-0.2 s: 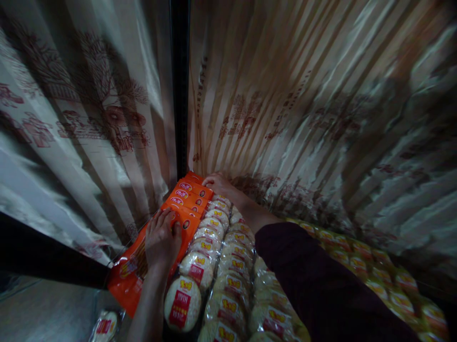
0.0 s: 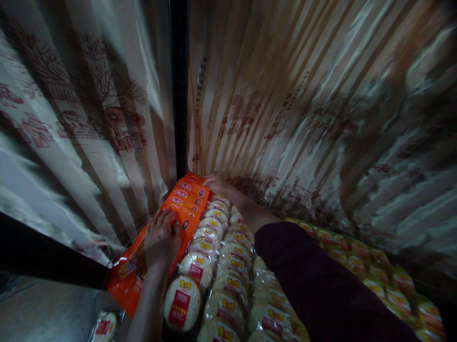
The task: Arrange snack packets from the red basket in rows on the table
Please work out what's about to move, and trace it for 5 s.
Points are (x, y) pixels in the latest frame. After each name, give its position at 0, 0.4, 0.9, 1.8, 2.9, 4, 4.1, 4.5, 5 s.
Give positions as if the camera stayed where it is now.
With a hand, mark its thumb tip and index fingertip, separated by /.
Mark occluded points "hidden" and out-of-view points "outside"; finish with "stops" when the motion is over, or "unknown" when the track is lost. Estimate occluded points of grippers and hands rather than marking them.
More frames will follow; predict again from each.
left hand: (174, 223)/(175, 213) (173, 223)/(174, 214) (173, 223)/(173, 214) (172, 224)/(173, 214) (186, 225)/(185, 212) (185, 226)/(184, 215) (185, 227)/(184, 215) (185, 227)/(184, 215) (175, 226)/(175, 215)

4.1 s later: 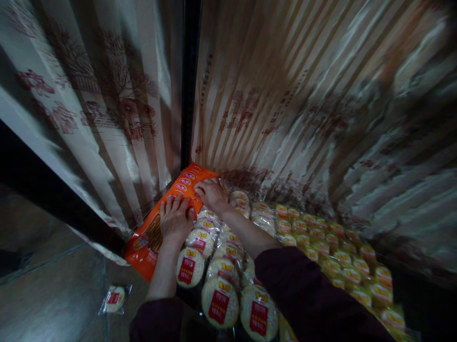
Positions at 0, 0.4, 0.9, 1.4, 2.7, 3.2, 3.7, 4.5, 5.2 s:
left hand: (190, 209)/(189, 200) (190, 209)/(189, 199) (182, 208)/(181, 199) (175, 207)/(171, 198) (197, 257)/(194, 232) (202, 276)/(207, 249) (199, 277)/(205, 249) (234, 307)/(238, 273) outside/(282, 317)
right hand: (196, 190)/(196, 193) (195, 197)/(192, 197) (193, 197)/(193, 198) (192, 201)/(193, 199) (224, 321)/(219, 279) (201, 311)/(202, 274) (202, 307)/(203, 272) (245, 275)/(248, 251) (263, 247)/(262, 236)

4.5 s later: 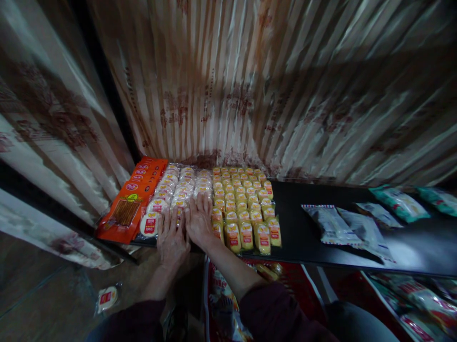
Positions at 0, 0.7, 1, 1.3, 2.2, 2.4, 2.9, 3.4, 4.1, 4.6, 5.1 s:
left hand: (187, 231)/(186, 211) (212, 239)/(210, 220) (210, 236)/(207, 222) (213, 241)/(209, 221) (221, 254)/(230, 236) (219, 251)/(227, 232) (229, 252)/(232, 232) (233, 251)/(236, 231) (234, 246)/(238, 227) stops
right hand: (188, 209)/(191, 198) (198, 191)/(201, 187) (197, 191)/(200, 191) (216, 193)/(213, 182) (237, 266)/(230, 240) (236, 264)/(228, 239) (256, 254)/(259, 233) (249, 238)/(250, 219) (248, 235)/(251, 217) (249, 236)/(254, 218) (254, 240)/(260, 220)

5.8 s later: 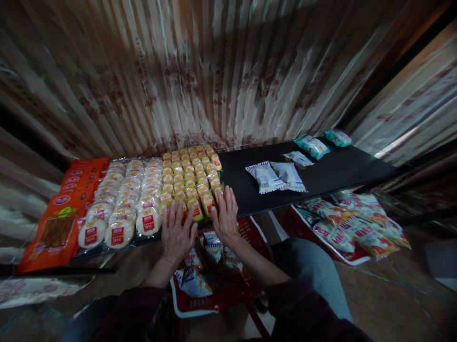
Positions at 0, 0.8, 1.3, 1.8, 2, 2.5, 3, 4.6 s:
left hand: (195, 224)/(194, 206) (218, 221)/(218, 202) (219, 219)/(218, 200) (220, 217)/(219, 199) (220, 216)/(220, 199) (219, 218)/(219, 200) (217, 218)/(218, 201) (229, 276)/(228, 269)
right hand: (215, 208)/(218, 190) (225, 193)/(226, 181) (223, 190)/(221, 177) (222, 188)/(219, 176) (222, 188)/(219, 176) (220, 190)/(219, 177) (221, 189)/(221, 177) (238, 257)/(235, 253)

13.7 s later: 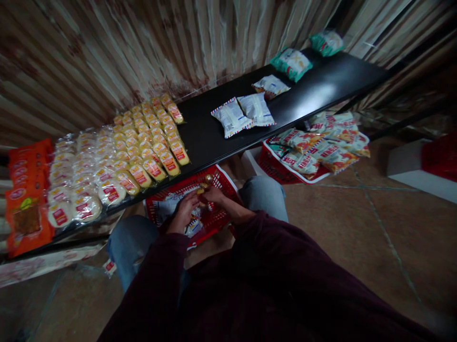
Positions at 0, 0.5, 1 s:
small yellow cake packet: (197, 193) (197, 207) (198, 217)
left hand: (199, 198)/(199, 192) (194, 213)/(194, 201) (194, 220)/(192, 208)

